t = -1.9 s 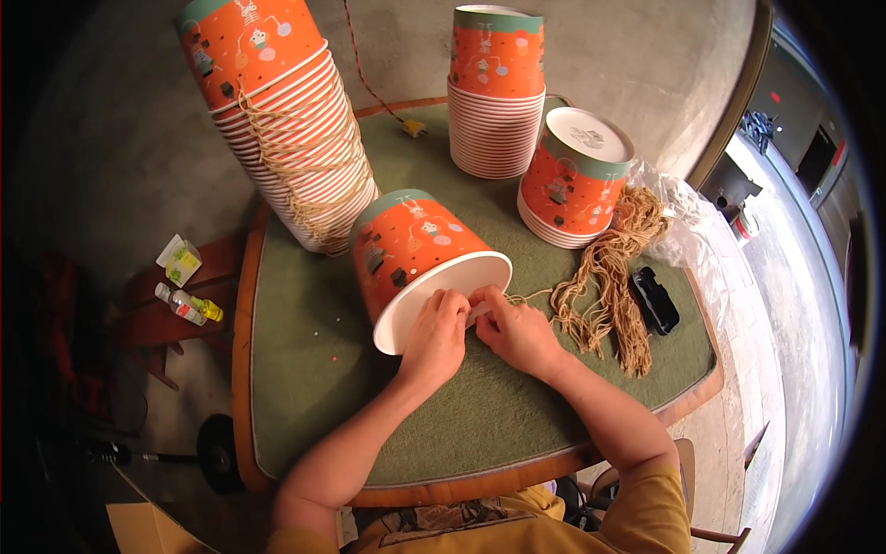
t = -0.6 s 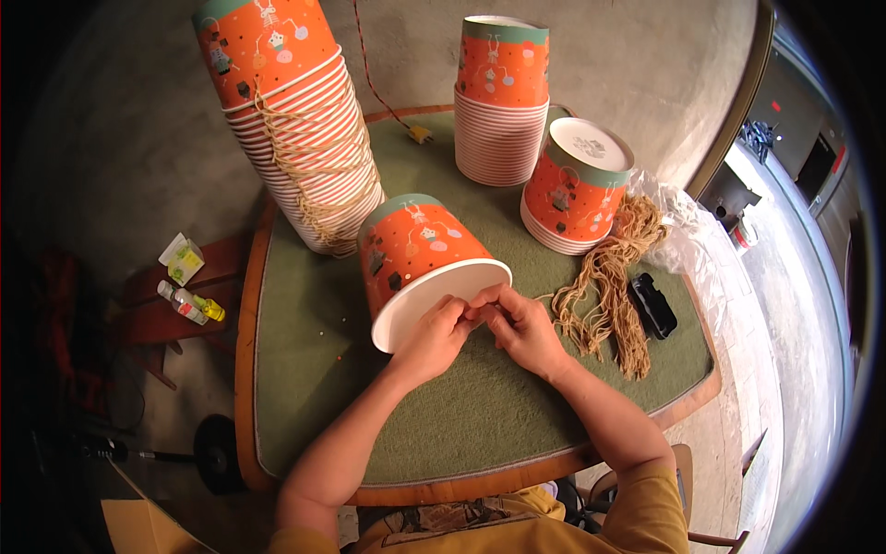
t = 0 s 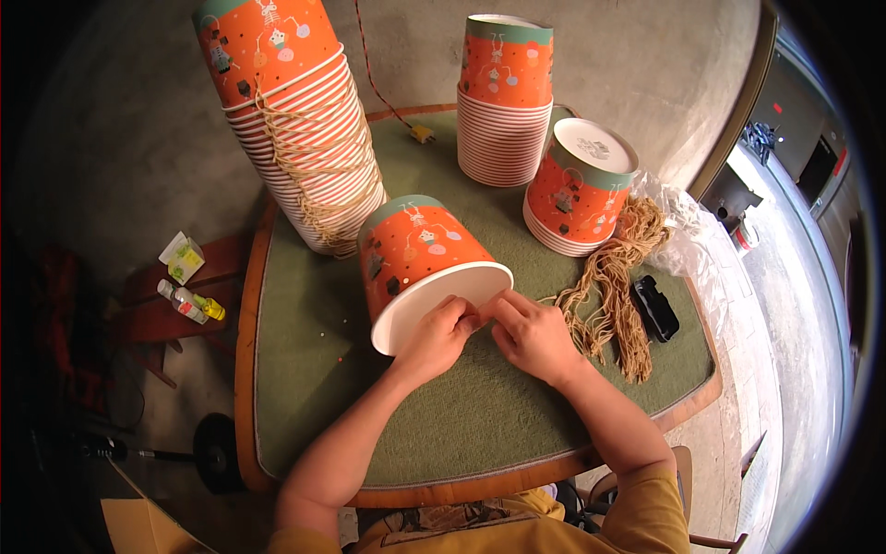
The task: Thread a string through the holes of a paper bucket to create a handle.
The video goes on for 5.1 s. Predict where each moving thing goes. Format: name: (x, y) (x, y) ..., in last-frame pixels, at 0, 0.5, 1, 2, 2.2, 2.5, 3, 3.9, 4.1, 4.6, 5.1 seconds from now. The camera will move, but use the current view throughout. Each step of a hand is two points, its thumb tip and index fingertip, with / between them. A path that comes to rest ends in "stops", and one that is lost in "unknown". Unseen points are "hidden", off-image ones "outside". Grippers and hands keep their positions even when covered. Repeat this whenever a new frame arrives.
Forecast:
single piece of tan twine: (541, 301) (540, 300) (526, 302) (535, 302) (535, 302) (534, 302) (535, 303) (525, 304) stops
left hand: (473, 320)/(471, 318) (477, 319)/(472, 318) (469, 318)/(469, 320) (465, 320)/(463, 310) (465, 322)/(461, 311) (465, 322)/(458, 311) (466, 327)/(462, 317) (456, 312)/(452, 307) (454, 313)/(449, 307) (448, 314)/(446, 306) (445, 311)/(442, 305)
right hand: (497, 329)/(496, 315) (489, 330)/(492, 316) (487, 337)/(488, 326) (490, 331)/(484, 309) (489, 332)/(483, 309) (487, 331)/(482, 309) (484, 326)/(491, 317) (482, 337)/(476, 319) (482, 338)/(474, 320) (484, 339)/(467, 315) (482, 346)/(470, 323)

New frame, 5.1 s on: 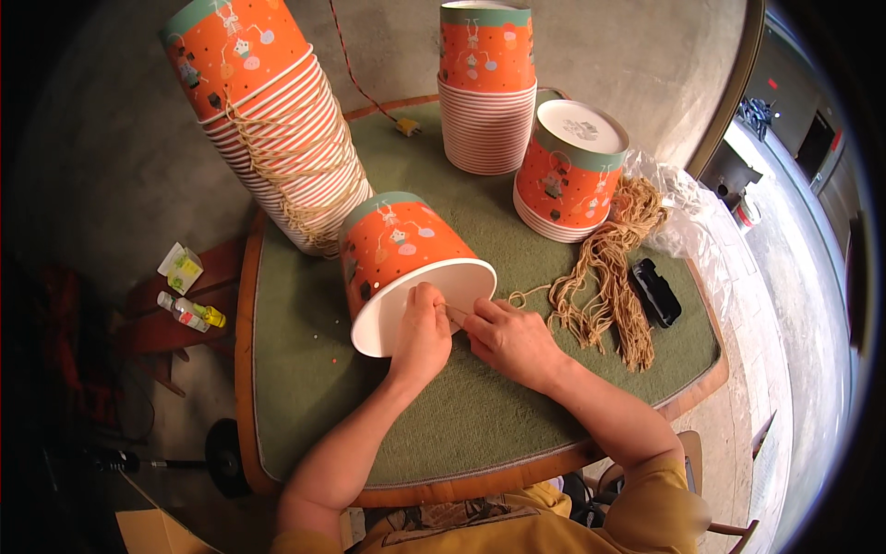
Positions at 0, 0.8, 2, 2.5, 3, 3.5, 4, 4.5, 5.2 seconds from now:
orange paper bucket: (413, 270) (411, 269) (412, 266) (412, 266) (414, 266) (413, 267) (428, 259) (432, 257) (416, 261)
single piece of tan twine: (516, 295) (507, 297) (483, 322) (484, 329) (506, 297) (506, 295) (519, 293) (520, 293) (507, 296)
left hand: (438, 306)/(434, 300) (456, 309)/(450, 306) (461, 319)/(456, 314) (461, 318)/(458, 314) (459, 317)/(458, 312) (454, 316)/(452, 305) (456, 322)/(462, 304) (457, 322)/(455, 314) (449, 319)/(441, 318)
right hand: (476, 340)/(463, 317) (478, 338)/(473, 322) (504, 327)/(504, 316) (476, 345)/(486, 323) (474, 331)/(481, 313) (467, 321)/(473, 312) (466, 315)/(470, 313) (465, 315)/(469, 314) (466, 330)/(467, 316)

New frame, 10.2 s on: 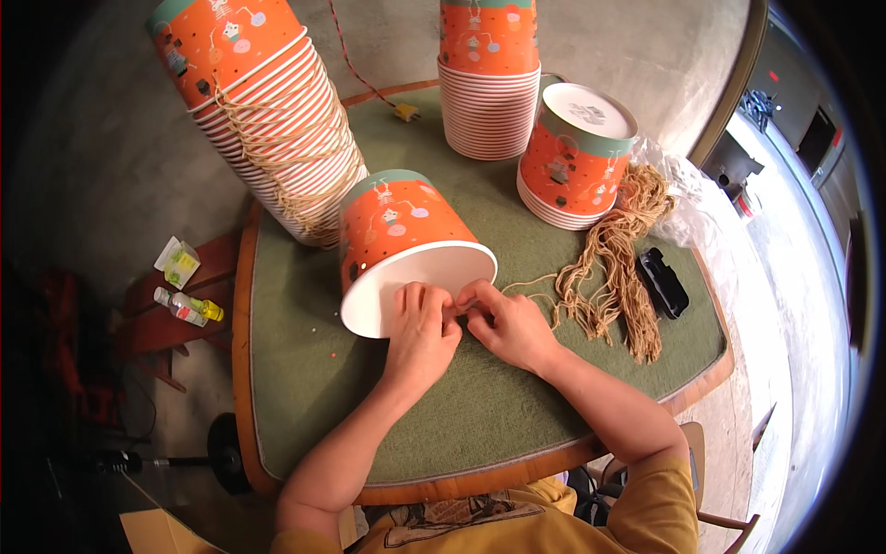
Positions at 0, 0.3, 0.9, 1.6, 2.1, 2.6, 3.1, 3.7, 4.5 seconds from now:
right hand: (471, 317)/(468, 301) (462, 322)/(467, 305) (476, 314)/(475, 304) (468, 314)/(472, 302) (470, 312)/(473, 300) (472, 319)/(470, 307) (473, 323)/(472, 309) (479, 325)/(476, 309) (489, 316)/(495, 304)

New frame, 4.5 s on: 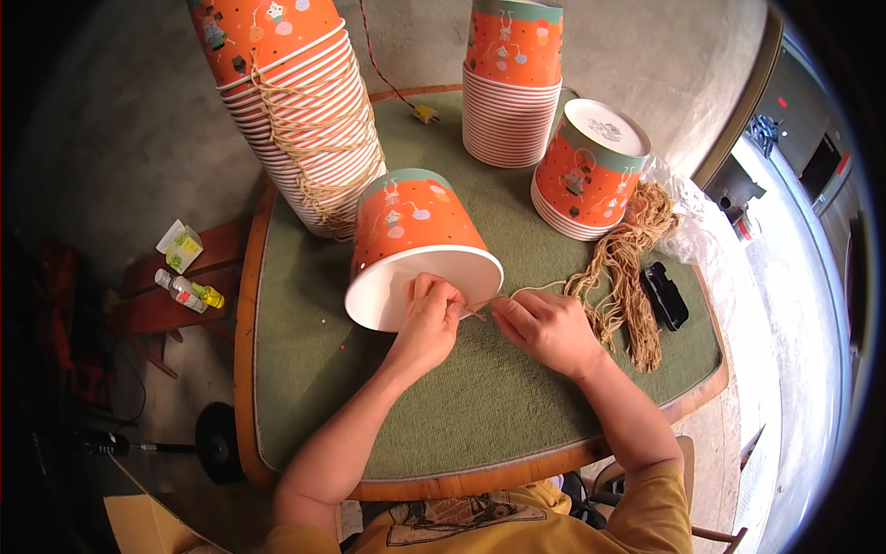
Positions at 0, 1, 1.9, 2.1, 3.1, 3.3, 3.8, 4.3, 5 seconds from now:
right hand: (500, 317)/(507, 306) (495, 330)/(503, 325) (492, 322)/(498, 313) (485, 323)/(488, 314) (479, 315)/(483, 310) (475, 316)/(484, 311) (479, 319)/(487, 313) (472, 319)/(480, 311) (488, 320)/(493, 311)

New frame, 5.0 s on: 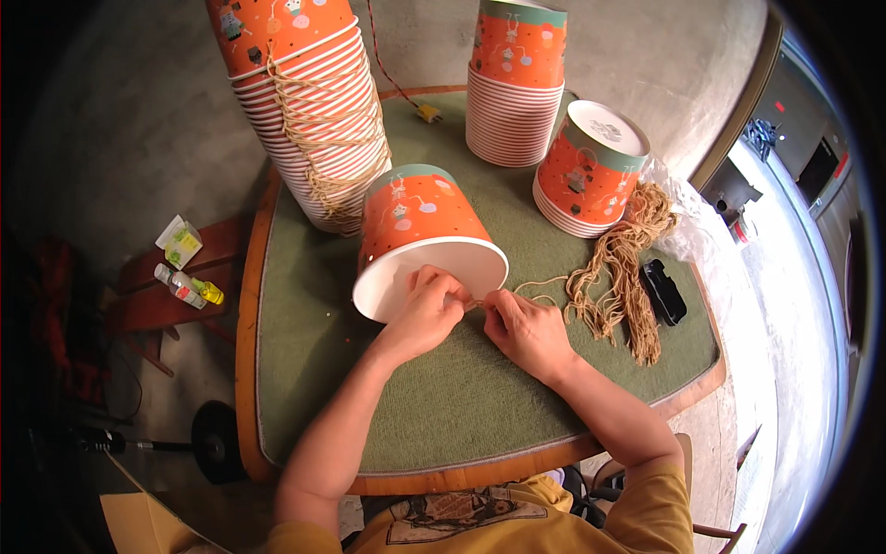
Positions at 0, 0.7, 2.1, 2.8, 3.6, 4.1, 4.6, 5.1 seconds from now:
orange paper bucket: (428, 244) (425, 244) (425, 243) (424, 244) (429, 245) (437, 244) (451, 243) (456, 240)
single piece of tan twine: (519, 287) (516, 290) (517, 288) (522, 285) (517, 287) (520, 288) (535, 296) (539, 293)
left hand: (460, 304)/(459, 298) (461, 302)/(457, 297) (462, 302)/(459, 296) (468, 303)/(467, 284) (467, 289)/(466, 292) (481, 296)/(481, 296) (476, 315)/(476, 305) (478, 316)/(479, 305)

